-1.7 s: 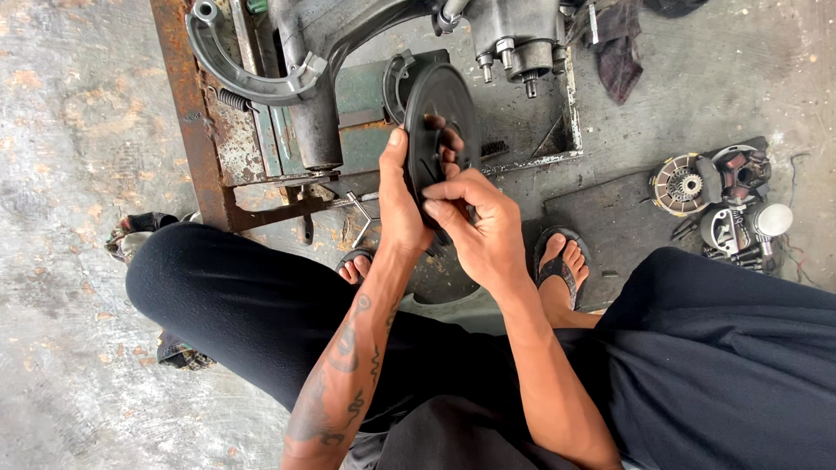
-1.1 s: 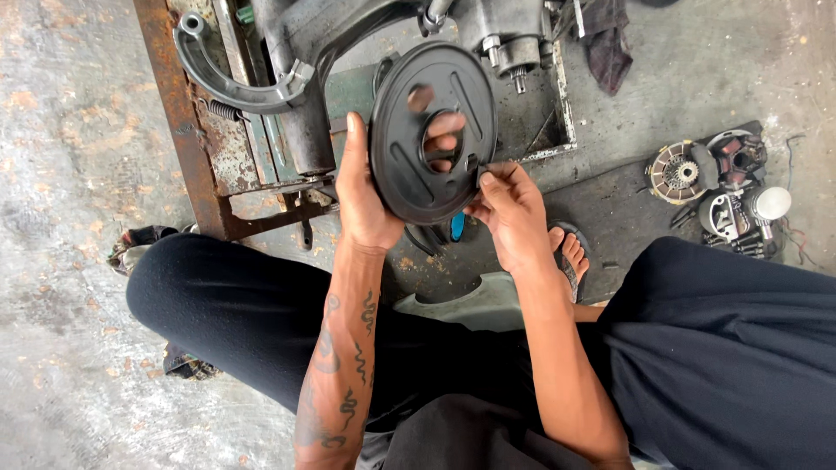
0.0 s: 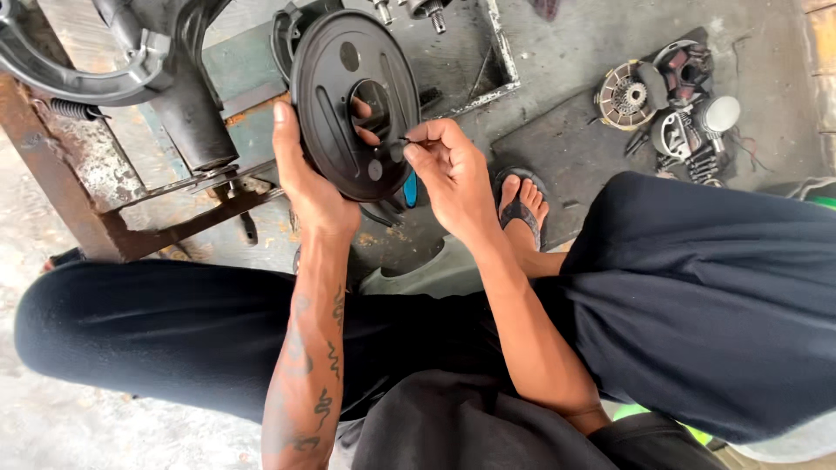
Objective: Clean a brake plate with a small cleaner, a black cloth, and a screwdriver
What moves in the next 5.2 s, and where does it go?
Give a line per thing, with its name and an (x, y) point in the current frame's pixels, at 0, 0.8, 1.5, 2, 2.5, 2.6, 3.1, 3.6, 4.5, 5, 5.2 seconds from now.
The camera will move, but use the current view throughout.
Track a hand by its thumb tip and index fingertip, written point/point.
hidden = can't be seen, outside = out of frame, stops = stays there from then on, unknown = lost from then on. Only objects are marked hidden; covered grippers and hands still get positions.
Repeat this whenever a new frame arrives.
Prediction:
round black brake plate: (357, 107) (403, 138) (423, 166) (411, 167) (412, 168) (412, 163) (364, 105) (384, 102) (369, 89) (327, 67) (349, 78)
small dark cleaning piece: (401, 145) (409, 134) (415, 128) (405, 127) (435, 107) (412, 118) (440, 115) (467, 113) (352, 175) (438, 139) (434, 130)
left hand: (275, 107)/(347, 97) (349, 121)/(386, 106) (382, 130)/(422, 149) (378, 122)/(409, 167) (391, 127)/(392, 185) (387, 121)/(391, 181) (263, 101)/(315, 91) (251, 110)/(307, 79) (290, 107)/(304, 64) (239, 102)/(251, 50) (257, 109)/(277, 61)
right hand: (412, 148)/(410, 135) (412, 142)/(413, 128) (418, 133)/(416, 124) (411, 131)/(405, 123) (442, 115)/(443, 108) (417, 129)/(416, 118) (428, 131)/(427, 128) (470, 118)/(472, 115) (357, 179)/(352, 179) (435, 136)/(434, 133) (445, 124)/(445, 118)

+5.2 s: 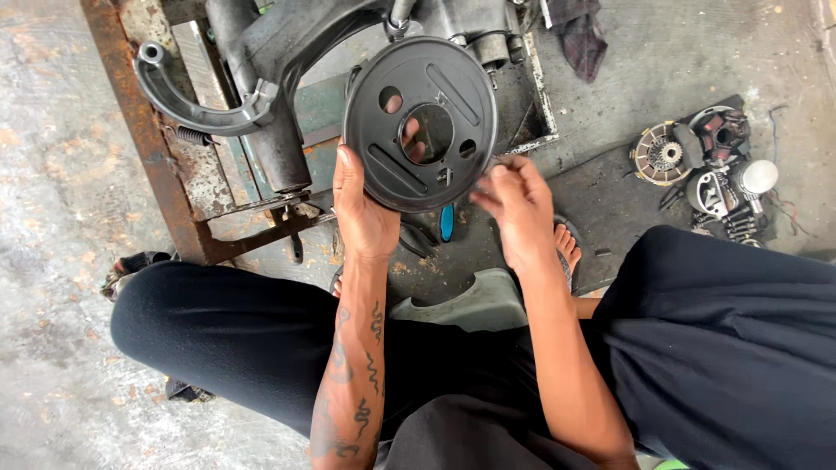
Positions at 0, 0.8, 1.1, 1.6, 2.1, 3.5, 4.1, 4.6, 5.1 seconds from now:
round black brake plate: (421, 125) (456, 191) (451, 197) (442, 170) (426, 151) stops
small dark cleaning piece: (483, 172) (473, 136) (453, 148) hidden hidden (415, 208) (423, 210) (424, 209) (428, 200)
left hand: (344, 146)/(364, 109) (419, 162)/(441, 132) (418, 166)/(437, 142) (389, 161)/(403, 124) (349, 161)/(360, 120) (376, 149)/(391, 145) (382, 149)/(395, 161) (371, 147)/(391, 164) (371, 146)/(394, 166)
right hand: (494, 168)/(494, 163) (478, 146)/(482, 137) (457, 154)/(457, 146) (410, 201)/(403, 200) (503, 176)/(500, 174) (416, 210)/(413, 209) (426, 210)/(422, 207) (427, 209)/(422, 208) (429, 202)/(427, 198)

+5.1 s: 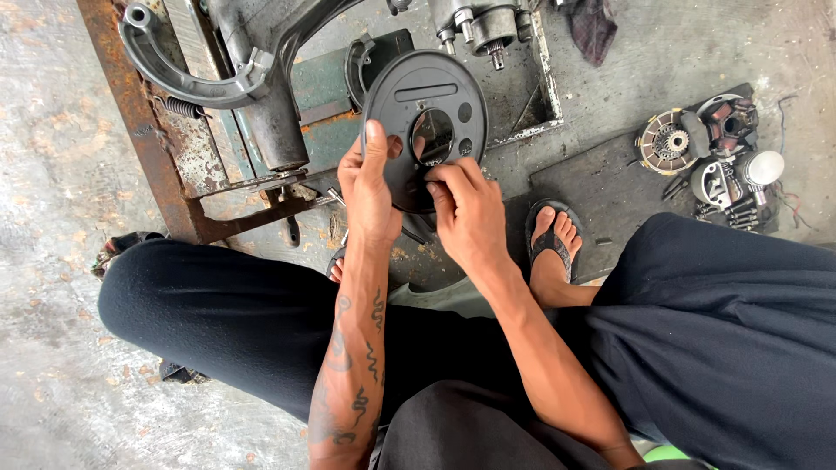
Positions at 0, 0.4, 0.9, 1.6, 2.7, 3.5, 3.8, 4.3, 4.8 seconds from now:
round black brake plate: (426, 132) (425, 124) (409, 121) (445, 181) (598, 51) (593, 19) (579, 59) (480, 173) (457, 188)
small dark cleaning piece: (430, 181) hidden hidden (492, 184) hidden hidden hidden hidden hidden
black cloth with white lettering: hidden hidden hidden hidden outside outside outside (604, 162) (486, 191)
left hand: (372, 123)/(396, 145) (355, 130)/(386, 108) (330, 131)/(376, 88) (422, 181)/(420, 161) (589, 44)/(579, 24) (589, 7)/outside (572, 55)/(550, 47) (458, 182)/(439, 166) (438, 182)/(439, 159)
right hand: (431, 184)/(429, 180) (500, 161)/(496, 154) (488, 151)/(488, 148) (492, 185)/(493, 184) (627, 26)/(623, 24) (625, 16)/(613, 12) outside (634, 122)/(668, 104) (482, 158)/(488, 141)

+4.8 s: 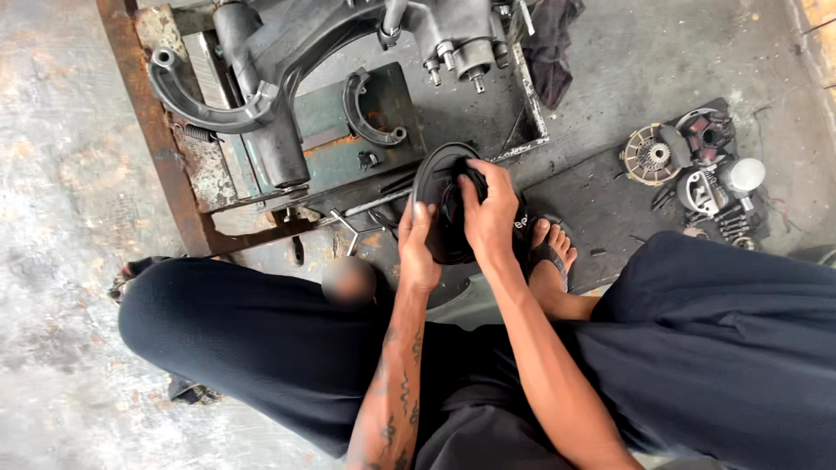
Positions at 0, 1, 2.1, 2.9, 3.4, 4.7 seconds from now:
round black brake plate: (444, 202) (426, 197) (435, 207) (424, 192) (391, 198) (308, 173)
black cloth with white lettering: (468, 202) (487, 213) (526, 99) (517, 112) stops
left hand: (425, 197)/(426, 177) (398, 196)/(416, 198) (412, 200)/(421, 182) (388, 197)/(396, 187) (336, 224)/(348, 217) (279, 204)/(295, 211)
right hand: (465, 175)/(469, 159) (476, 224)/(509, 196) (560, 119)/(570, 111) (496, 149)/(499, 142) (440, 177)/(434, 166) (352, 180)/(373, 182)

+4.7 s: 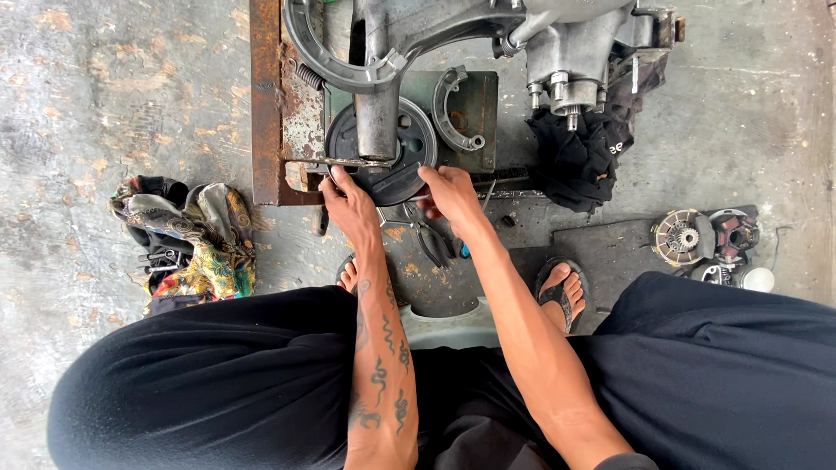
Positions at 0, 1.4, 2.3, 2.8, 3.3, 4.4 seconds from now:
round black brake plate: (381, 149) (433, 151) stops
black cloth with white lettering: (575, 157) (575, 157) (575, 157) (575, 157) (575, 157) (591, 164)
green metal box: (411, 120) (413, 127) (464, 127) (465, 128) (465, 139) (467, 130)
left hand: (336, 169)/(346, 180) (320, 167)/(306, 164) (374, 168)/(360, 166) (378, 169)/(344, 172) (381, 183)/(355, 184) (386, 172)/(347, 179)
right hand: (420, 170)/(432, 178) (495, 142)/(489, 168) (554, 144)/(544, 173) (548, 150)/(539, 176) (548, 152)/(539, 177) (536, 203)/(535, 190)

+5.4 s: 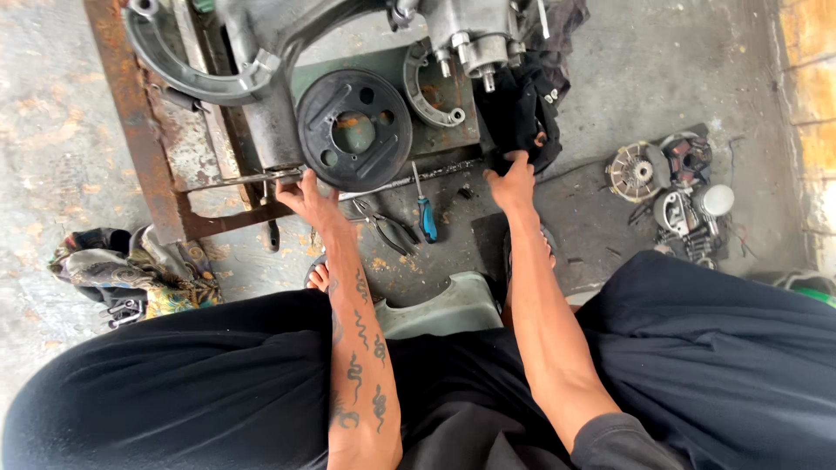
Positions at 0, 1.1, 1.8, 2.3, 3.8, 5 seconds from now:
left hand: (309, 169)/(281, 176) (298, 191)/(287, 176) (363, 221)/(363, 217) (495, 197)/(502, 196) (495, 217)/(492, 215) (539, 189)/(532, 188)
right hand: (487, 170)/(508, 159) (480, 123)/(478, 150) (499, 132)/(479, 156) (511, 173)/(513, 177) (592, 280)/(587, 286) (603, 271)/(600, 280)

